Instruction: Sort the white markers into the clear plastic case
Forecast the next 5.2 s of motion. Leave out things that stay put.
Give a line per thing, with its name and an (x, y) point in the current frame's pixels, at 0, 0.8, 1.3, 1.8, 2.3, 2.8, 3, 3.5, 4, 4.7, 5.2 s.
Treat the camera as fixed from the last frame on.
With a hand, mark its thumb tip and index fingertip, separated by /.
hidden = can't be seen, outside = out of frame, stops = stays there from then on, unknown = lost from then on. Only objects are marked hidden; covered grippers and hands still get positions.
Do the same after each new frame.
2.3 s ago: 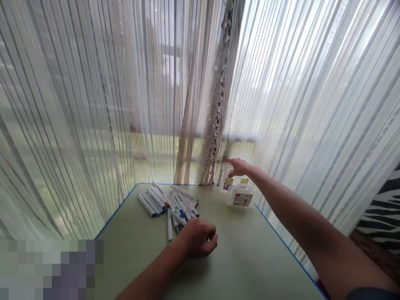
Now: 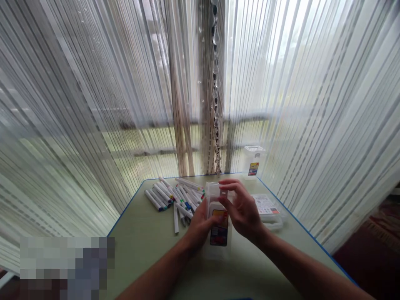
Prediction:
tall clear plastic case with hinged lid: (218, 221) (218, 222) (210, 213) (207, 209) (207, 210) (212, 215) (218, 218) (223, 216) (222, 205) (221, 201) (221, 201)
flat clear plastic case with white label: (267, 211) (267, 211) (267, 211) (256, 208) (258, 201) stops
left hand: (225, 217)/(222, 202) (224, 216)/(222, 201) (214, 205)/(215, 196) (209, 202)/(211, 195) (209, 203)/(211, 195) (218, 213)/(217, 199) (224, 224)/(219, 201) (227, 240)/(224, 205) (226, 229)/(218, 195) (225, 223)/(218, 190) (224, 222)/(216, 192)
right hand: (220, 197)/(220, 191) (221, 200)/(228, 201) (231, 192)/(227, 186) (263, 225)/(256, 212) (225, 169)/(220, 161) (209, 163)/(209, 175) (214, 155)/(215, 171) (213, 168)/(214, 175) (211, 167)/(208, 180) (217, 168)/(207, 167) (216, 169)/(208, 166)

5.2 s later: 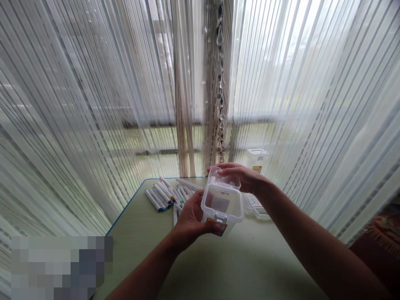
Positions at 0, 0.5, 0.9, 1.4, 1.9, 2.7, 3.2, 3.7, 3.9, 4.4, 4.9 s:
tall clear plastic case with hinged lid: (222, 207) (208, 201) (215, 203) (221, 191) (215, 208) (235, 231) stops
white marker with blue ends: hidden hidden hidden hidden hidden hidden hidden hidden hidden (151, 200) (144, 197)
left hand: (224, 230)/(217, 197) (200, 192)/(203, 185) (219, 214)/(208, 186) (209, 202)/(210, 185) unknown
right hand: (218, 174)/(210, 170) (218, 184)/(219, 187) (229, 207)/(221, 200) (240, 192)/(236, 192) (237, 221)/(228, 218) (251, 259)/(246, 250) (252, 172)/(244, 178) (233, 197)/(232, 201) (234, 196)/(233, 201) (239, 192)/(237, 197) (242, 191)/(239, 195)

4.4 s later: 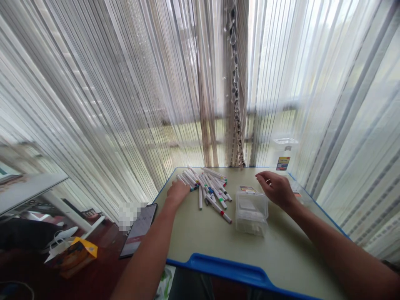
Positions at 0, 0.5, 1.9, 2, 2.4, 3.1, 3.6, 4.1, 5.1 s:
white marker with blue ends: (182, 181) (177, 177) (254, 163) (256, 171) (240, 172) (238, 173) (241, 172) (271, 183) (240, 175)
left hand: (187, 187)/(183, 183) (180, 182)/(175, 179) (245, 172)/(247, 174) (243, 175)/(245, 178) (225, 172)/(228, 174) (222, 173)/(227, 173) (226, 175)/(230, 175) (230, 185)/(234, 184) (229, 177)/(229, 178)
right hand: (258, 177)/(256, 181) (261, 175)/(258, 180) (264, 173)/(262, 160) (267, 168)/(263, 156) (262, 167)/(253, 169) (258, 168)/(253, 169) (257, 168)/(254, 166) (266, 164)/(254, 171) (254, 173)/(250, 172)

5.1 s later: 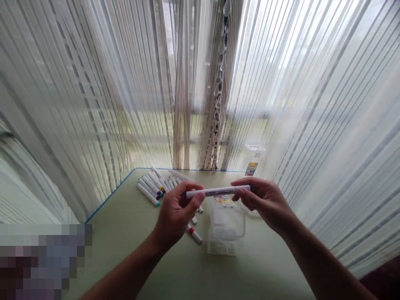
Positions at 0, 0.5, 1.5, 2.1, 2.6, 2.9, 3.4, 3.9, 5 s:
right hand: (236, 190)/(230, 187) (235, 191)/(231, 192) (234, 194)/(230, 192) (234, 196)/(230, 192) (233, 199)/(229, 194) (232, 201)/(229, 194) stops

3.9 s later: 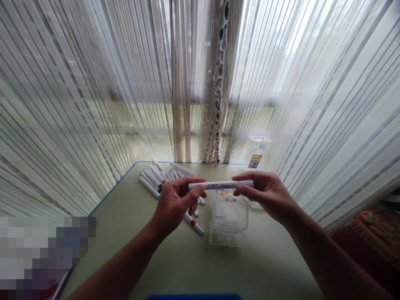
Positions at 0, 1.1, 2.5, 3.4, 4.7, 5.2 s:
right hand: (236, 188)/(231, 181) (235, 191)/(232, 182) (237, 189)/(232, 182) (237, 184)/(232, 186) (239, 181)/(232, 181) (241, 181)/(235, 178)

